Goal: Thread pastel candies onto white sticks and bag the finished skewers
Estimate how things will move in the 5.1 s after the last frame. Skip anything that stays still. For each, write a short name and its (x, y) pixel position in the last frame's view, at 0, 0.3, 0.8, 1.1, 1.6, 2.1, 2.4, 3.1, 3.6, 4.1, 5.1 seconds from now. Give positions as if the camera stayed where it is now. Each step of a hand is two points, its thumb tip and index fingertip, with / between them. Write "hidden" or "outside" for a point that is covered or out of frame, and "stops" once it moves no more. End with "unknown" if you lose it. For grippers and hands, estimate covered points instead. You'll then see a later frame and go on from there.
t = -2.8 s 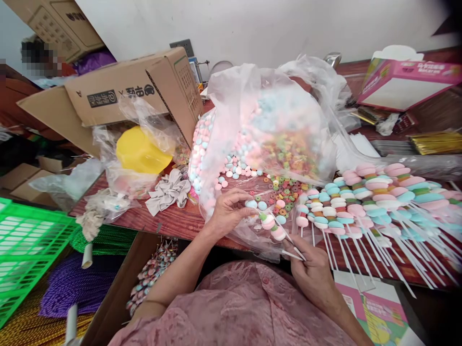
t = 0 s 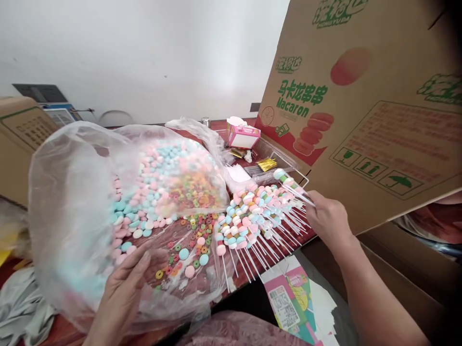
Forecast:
pastel candy skewer: (290, 185) (270, 197) hidden hidden hidden hidden hidden hidden hidden hidden hidden
bunch of white sticks: (303, 197) (289, 197) (271, 231) (255, 261) (232, 277) (230, 280) (214, 280) (223, 293) (228, 287) (208, 284) (203, 291)
white skewer stick: hidden hidden hidden (234, 245) (210, 262) (207, 265) (195, 273) (202, 277) (209, 267) (187, 265) (181, 281)
pink and blue macaron candy: hidden hidden hidden hidden hidden hidden hidden hidden hidden (150, 246) (153, 265)
left hand: (153, 254)/(155, 242) (129, 277)/(130, 265) (136, 261)/(141, 260) (121, 263)/(127, 260) (132, 255)/(137, 252) (163, 246)/(168, 247) (146, 253)/(153, 247) (152, 251)/(160, 248) (156, 249)/(163, 241) (150, 247)/(154, 235) (156, 269)/(153, 257)
right hand: (305, 206)/(299, 207) (278, 203)/(278, 201) unknown

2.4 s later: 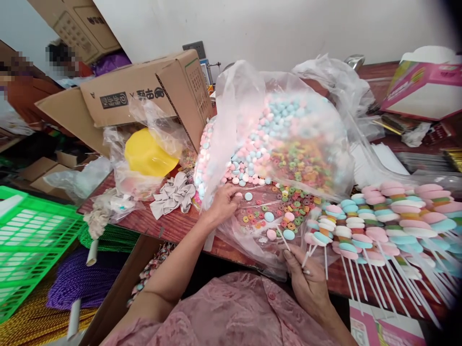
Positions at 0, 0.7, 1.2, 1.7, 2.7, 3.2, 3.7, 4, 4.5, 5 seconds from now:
bunch of white sticks: (306, 261) (318, 283) (326, 282) (301, 261) (290, 261) (285, 259) (335, 265) (386, 286) (335, 279) (316, 280)
white skewer stick: (284, 240) (294, 249) (304, 246) (281, 229) (269, 237) (274, 246) (304, 228) (344, 252) (302, 248) (287, 251)
pink and blue macaron candy: hidden hidden hidden (250, 194) (255, 211) (267, 218) (310, 238) (345, 251) (305, 253) (291, 256)
left hand: (241, 197)/(246, 195) (245, 198)/(251, 199) (247, 198)/(253, 194) (252, 195)/(254, 187) (259, 217)/(254, 205) (265, 224)/(270, 217) (288, 242)/(295, 229) (248, 201)/(254, 201) (229, 208)/(233, 199) (233, 207)/(234, 210)
right hand: (286, 251)/(277, 251) (293, 263)/(285, 252) (290, 256)/(280, 247) (286, 256)/(274, 239) (277, 262)/(264, 246) (277, 259)/(262, 242) (308, 252)/(304, 268) (337, 264)/(335, 283) (304, 269)/(305, 287) (292, 274)/(294, 292)

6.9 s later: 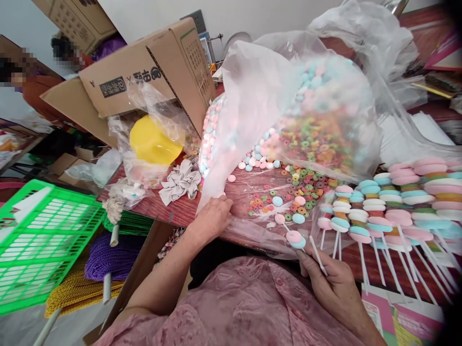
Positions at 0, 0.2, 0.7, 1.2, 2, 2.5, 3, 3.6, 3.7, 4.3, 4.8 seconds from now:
bunch of white sticks: (318, 257) (322, 258) (325, 258) (373, 272) (359, 273) (358, 262) (366, 266) (384, 283) (381, 287) (376, 304) (332, 261)
white skewer stick: (292, 235) (296, 236) (297, 235) (332, 236) (318, 236) (321, 227) (327, 230) (341, 243) (339, 247) (338, 260) (310, 233)
pink and blue macaron candy: (296, 239) (299, 239) (300, 239) (334, 239) (319, 241) (323, 230) (328, 233) (343, 246) (340, 249) (338, 263) (313, 236)
left hand: (226, 212)/(230, 211) (243, 212)/(244, 199) (234, 206)/(234, 205) (258, 204)/(264, 202) (265, 203)/(268, 203) unknown
right hand: (301, 258)/(305, 275) (303, 256)/(306, 274) (304, 256)/(307, 274) (326, 253)/(321, 268) (315, 256)/(315, 272) (315, 245)/(314, 257) (321, 250)/(319, 263) (337, 261)/(334, 276) (336, 265)/(332, 278) (335, 281)/(333, 297) (322, 256)/(313, 266)

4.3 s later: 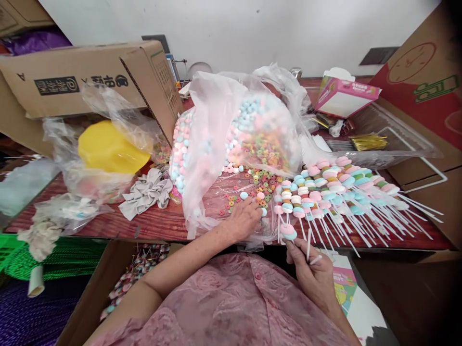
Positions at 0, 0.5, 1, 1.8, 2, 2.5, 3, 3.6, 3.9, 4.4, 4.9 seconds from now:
bunch of white sticks: (310, 251) (285, 232) (281, 237) (286, 235) (293, 230) (322, 235) (324, 238) (307, 236) (311, 237) (294, 241) (278, 239)
white skewer stick: (288, 230) (270, 217) (268, 216) (271, 218) (276, 217) (297, 216) (299, 218) (289, 219) (292, 218) (276, 219) (266, 221)
pink and blue macaron candy: (288, 232) (271, 219) (270, 219) (272, 219) (276, 218) (297, 217) (300, 219) (289, 221) (292, 220) (279, 223) (268, 223)
green candy ring: hidden (257, 198) (252, 193) (264, 198) (276, 209) (294, 208) (296, 211) (285, 213) (287, 212) (273, 217) (262, 217)
blue and pink macaron candy: (263, 211) (263, 211) (263, 211) (263, 211) (263, 211) (263, 211) (263, 211) (263, 211) (261, 206) (256, 196) (251, 197)
left hand: (257, 220)/(258, 218) (260, 202)/(254, 194) (257, 196)/(249, 192) (262, 201)/(260, 187) (276, 204)/(271, 180) (257, 204)/(261, 202) (262, 215)/(265, 216) (258, 208)/(261, 208) (261, 213)/(266, 212) (260, 199)/(257, 189) (256, 203)/(253, 194)
right hand: (288, 245)/(288, 258) (279, 231)/(274, 241) (284, 236)/(268, 222) (280, 234)/(269, 235) (279, 228)/(274, 238) (297, 226)/(294, 239) (298, 228)/(298, 242) (292, 232)/(289, 239) (294, 231)/(290, 234) (288, 236)/(277, 230) (283, 240)/(266, 229)

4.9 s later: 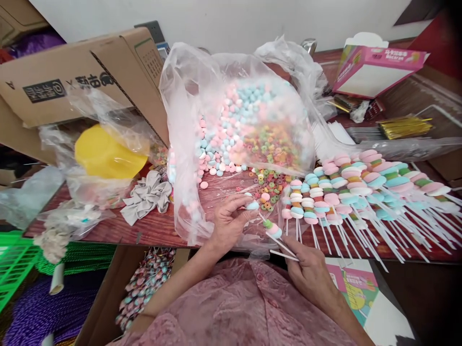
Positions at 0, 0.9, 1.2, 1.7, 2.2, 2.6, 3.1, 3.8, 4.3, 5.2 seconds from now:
bunch of white sticks: (285, 251) (284, 244) (288, 243) (311, 245) (343, 250) (353, 255) (348, 255) (302, 252) (297, 252) (334, 257)
white skewer stick: (271, 229) (261, 227) (263, 226) (277, 228) (307, 220) (314, 222) (311, 223) (280, 230) (277, 230) (299, 232)
pink and blue macaron candy: (274, 232) (262, 228) (264, 227) (279, 229) (309, 227) (316, 228) (313, 230) (284, 236) (281, 235) (300, 239)
green candy ring: (267, 224) (257, 219) (259, 219) (274, 223) (307, 218) (314, 221) (310, 222) (279, 228) (276, 228) (299, 231)
blue and pink macaron candy: (252, 205) (248, 205) (249, 203) (272, 218) (306, 208) (313, 210) (308, 211) (275, 220) (272, 221) (298, 223)
orange candy ring: hidden hidden hidden hidden hidden hidden hidden (268, 206) (270, 217) (296, 215)
left hand: (258, 212)/(255, 201) (248, 210)/(252, 206) (255, 211)/(251, 194) (262, 218)/(269, 212) (258, 213)/(259, 213) (267, 205)/(269, 210) (270, 211)/(271, 215) (274, 214)/(266, 203) (269, 213)/(263, 195) (262, 197)/(262, 192)
right hand: (292, 253)/(271, 239) (261, 243)/(266, 261) (265, 241)/(266, 258) (280, 239)/(282, 257) (305, 237)/(307, 261) (312, 239)/(313, 263) (309, 241)/(309, 262) (289, 251)/(286, 263) (286, 250)/(281, 259) (295, 246)/(295, 266)

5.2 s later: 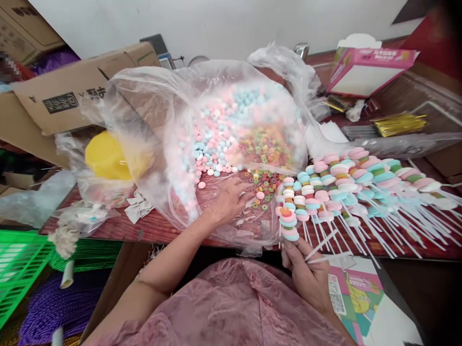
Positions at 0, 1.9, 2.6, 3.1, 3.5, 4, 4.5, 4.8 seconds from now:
bunch of white sticks: (321, 250) (295, 249) (290, 245) (286, 243) (286, 243) (289, 248) (280, 243) (283, 240)
white skewer stick: (289, 227) (268, 230) (267, 226) (265, 226) (263, 226) (268, 222) (264, 223) (264, 222)
pink and blue macaron candy: (290, 234) (272, 236) (271, 232) (270, 231) (267, 231) (275, 228) (268, 229) (268, 229)
green candy ring: (289, 226) (268, 229) (267, 226) (265, 225) (263, 225) (268, 222) (264, 223) (264, 221)
blue and pink macaron candy: (288, 218) (265, 223) (263, 220) (261, 219) stops
orange candy ring: (286, 210) (261, 217) (259, 213) (255, 214) (254, 212) (256, 212) stops
blue and white macaron candy: hidden hidden (243, 195) (245, 198) (248, 200) (250, 206) (253, 205) (256, 205)
right hand: (285, 241)/(285, 259) (270, 244)/(271, 261) (270, 243)/(274, 260) (271, 243)/(273, 258) (269, 243)/(271, 260) (275, 242)/(265, 238) (270, 240)/(265, 248) (268, 238)/(269, 255)

